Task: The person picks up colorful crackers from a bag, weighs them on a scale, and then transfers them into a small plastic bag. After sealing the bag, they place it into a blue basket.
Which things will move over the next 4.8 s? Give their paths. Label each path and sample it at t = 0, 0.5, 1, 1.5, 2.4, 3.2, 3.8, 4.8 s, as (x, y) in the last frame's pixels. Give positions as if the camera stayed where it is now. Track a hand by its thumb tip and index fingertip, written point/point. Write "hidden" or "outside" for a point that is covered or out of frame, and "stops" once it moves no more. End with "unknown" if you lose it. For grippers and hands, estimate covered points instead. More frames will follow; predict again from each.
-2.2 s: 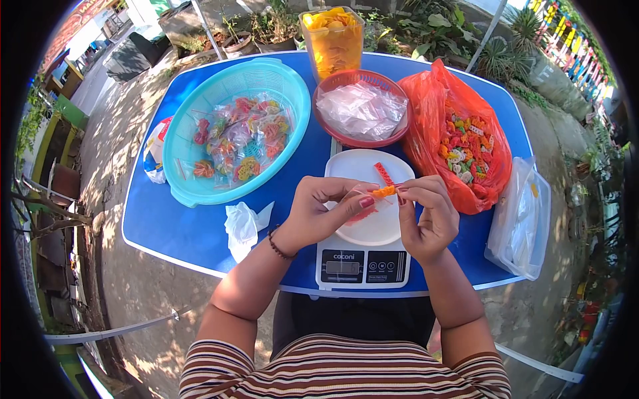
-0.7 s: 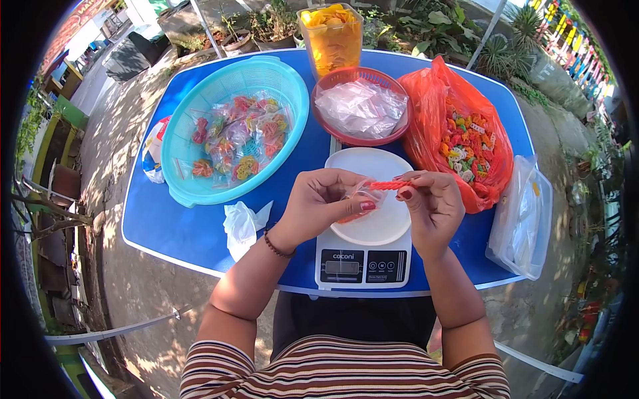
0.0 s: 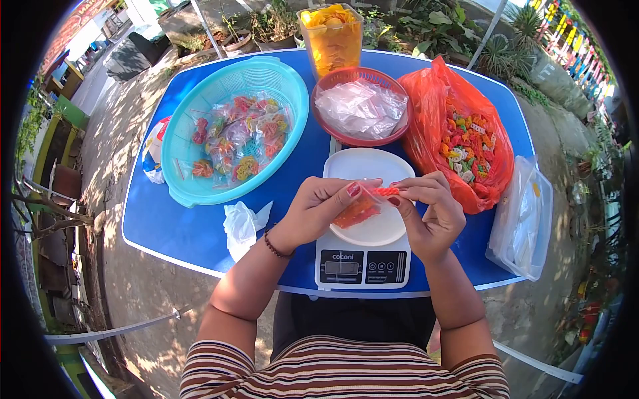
small clear zip bag: (357, 207) (360, 209) (358, 202) (366, 209) (379, 222) (380, 199) (380, 183) (372, 156)
red lattice cracker: (383, 191) (375, 201) hidden hidden hidden hidden hidden hidden
left hand: (355, 185)/(376, 190) (359, 192)/(377, 194) (351, 184)/(372, 181) (359, 201)/(361, 188) (368, 227)/(374, 220) (369, 214)/(371, 209) (367, 199)/(354, 162) (359, 187)/(359, 164)
right hand: (392, 197)/(402, 193) (382, 207)/(388, 202) (388, 204)/(394, 201) (390, 210)/(395, 203) (381, 223)/(385, 219) (378, 214)/(384, 212) (387, 194)/(406, 166) (379, 191)/(383, 175)

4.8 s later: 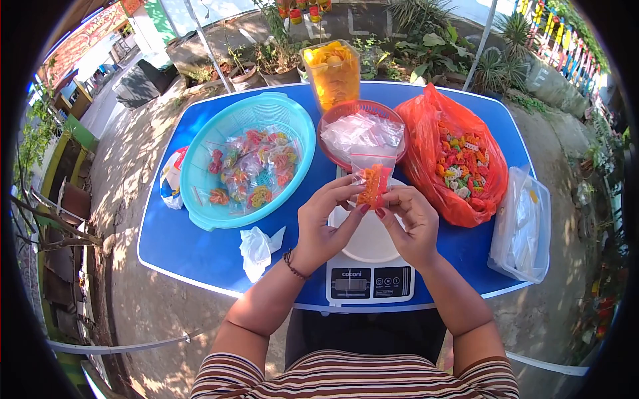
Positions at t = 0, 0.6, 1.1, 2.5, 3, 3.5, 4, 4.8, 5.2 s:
small clear zip bag: (372, 181) (273, 147) (276, 167) (265, 174) stops
red plastic bag of crackers: (455, 160) (455, 160) (455, 160) (470, 151) (470, 150) (464, 154) (458, 158) stops
left hand: (363, 209)/(361, 188) (259, 175)/(255, 159) (269, 172)/(264, 159) (461, 170)/(468, 168) (467, 181)/(468, 158) (438, 203)/(447, 189) (441, 200)/(456, 177) (464, 168)/(467, 160) (471, 161)/(475, 148)
right hand: (380, 211)/(382, 197) (288, 173)/(280, 160) (295, 182)/(283, 173) (489, 171)/(488, 170) (476, 180)/(490, 169) (460, 200)/(465, 189) (469, 181)/(482, 162) (479, 176)/(484, 165) (479, 178)/(483, 171)

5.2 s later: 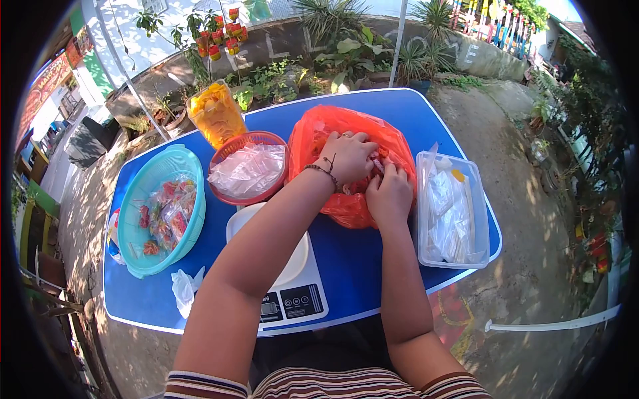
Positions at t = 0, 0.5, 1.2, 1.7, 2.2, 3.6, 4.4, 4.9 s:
orange lattice cracker: hidden hidden hidden (357, 123) (353, 109) (267, 217) stops
white lattice cracker: hidden hidden hidden (347, 128) (342, 121) (225, 240) stops
white lattice cracker: hidden hidden hidden hidden (345, 144) (291, 253) stops
yellow lattice cracker: hidden hidden hidden (346, 155) (338, 172) stops
left hand: (367, 161)/(372, 145) (365, 157)/(372, 130) (363, 146)/(360, 140) (354, 131)/(352, 134) (351, 123)/(350, 128) (248, 226)/(238, 216) (234, 220)/(233, 216) (231, 218)/(230, 216)
right hand: (379, 176)/(386, 167) (384, 168)/(390, 156) (384, 172)/(383, 155) (373, 173)/(370, 162) (377, 165)/(376, 150) (279, 235)/(271, 226) stops

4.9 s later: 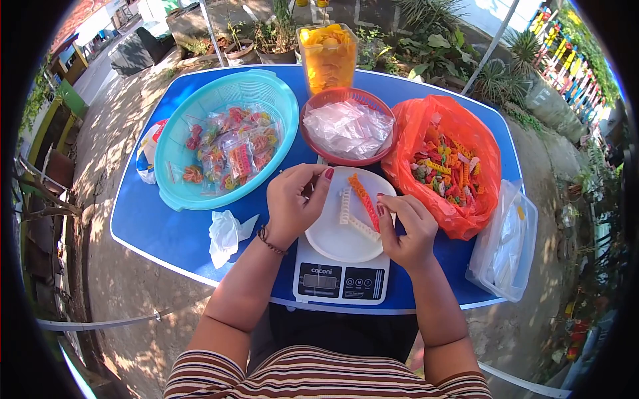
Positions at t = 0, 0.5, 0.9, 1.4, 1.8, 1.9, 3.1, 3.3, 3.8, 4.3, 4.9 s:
left hand: (326, 174)/(324, 171) (327, 175)/(325, 172) (321, 171)/(320, 171) (321, 171)/(321, 171) (337, 186)/(341, 177) (342, 193)/(350, 180) (339, 194)/(344, 175) (342, 197)/(345, 177) (343, 199)/(349, 177) (347, 203)/(350, 178) (319, 201)/(343, 175)
right hand: (384, 212)/(381, 200) (354, 232)/(342, 213) (356, 228)/(346, 222) (451, 187)/(451, 166) (436, 186)/(432, 173) (435, 186)/(431, 176) (373, 213)/(367, 192) (371, 211)/(367, 192) (379, 208)/(373, 188) (378, 208)/(373, 187) (385, 208)/(375, 186)

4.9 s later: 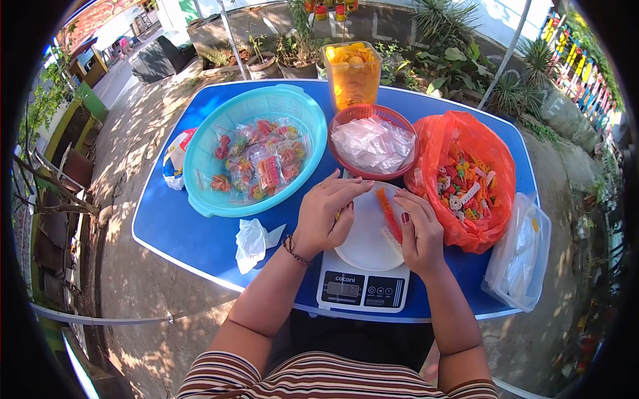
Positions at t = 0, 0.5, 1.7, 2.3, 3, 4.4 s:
small clear zip bag: hidden hidden (345, 178) (343, 182) (345, 189) (374, 219)
yellow lattice cracker: (456, 183) (456, 183) (456, 183) (375, 233) (358, 236) hidden
left hand: (346, 212)/(369, 188) (344, 204)/(361, 180) (345, 179)/(354, 171) (343, 185)/(350, 174) (346, 189)/(351, 171) (378, 221)/(379, 212)
right hand: (407, 220)/(399, 199) (397, 211)/(389, 191) (381, 230)/(372, 225) (384, 234)/(379, 218) (367, 242)/(366, 232) (400, 222)/(403, 212)

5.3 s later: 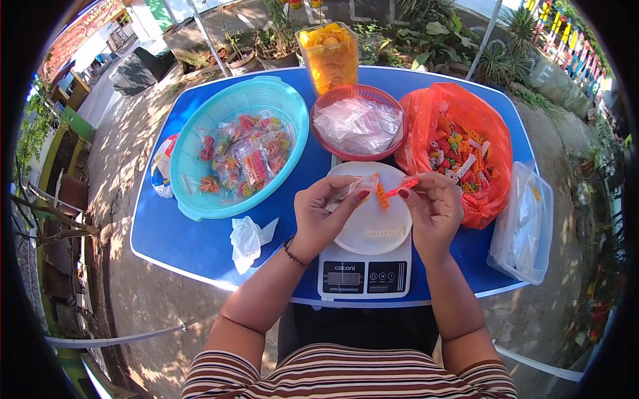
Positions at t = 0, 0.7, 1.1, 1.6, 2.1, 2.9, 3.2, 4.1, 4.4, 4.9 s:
small clear zip bag: (356, 190) (364, 208) (365, 203) (342, 187) (350, 192) (359, 209) (363, 206) (337, 180) (348, 186) (350, 208)
orange lattice cracker: (381, 196) (381, 196) (381, 196) (373, 197) (396, 182) (390, 198) (383, 204) (341, 184) hidden hidden
red lattice cracker: (403, 187) (395, 196) (378, 202) (342, 187) hidden hidden hidden (335, 188) hidden hidden
white lattice cracker: (384, 233) (384, 233) (384, 233) (384, 233) (384, 233) (384, 233) (384, 233) (374, 233) (380, 222) (393, 199)
yellow lattice cracker: hidden (347, 218) (345, 212) (343, 204) hidden hidden hidden (341, 197) (349, 201) hidden
left hand: (357, 196)/(354, 181) (376, 214)/(377, 196) (369, 209)/(370, 195) (336, 180)/(343, 177) (360, 196)/(359, 181) (373, 216)/(374, 192) (367, 205)/(374, 195) (327, 173)/(342, 170) (351, 186)/(353, 175) (368, 214)/(365, 194)
right hand: (405, 191)/(417, 174) (400, 200)/(413, 190) (388, 206)/(391, 196) (390, 207)/(392, 193) (417, 186)/(416, 181) (414, 193)/(413, 186) (394, 205)/(395, 199) (379, 238)/(367, 229) (380, 217)/(375, 209) (412, 204)/(420, 198)

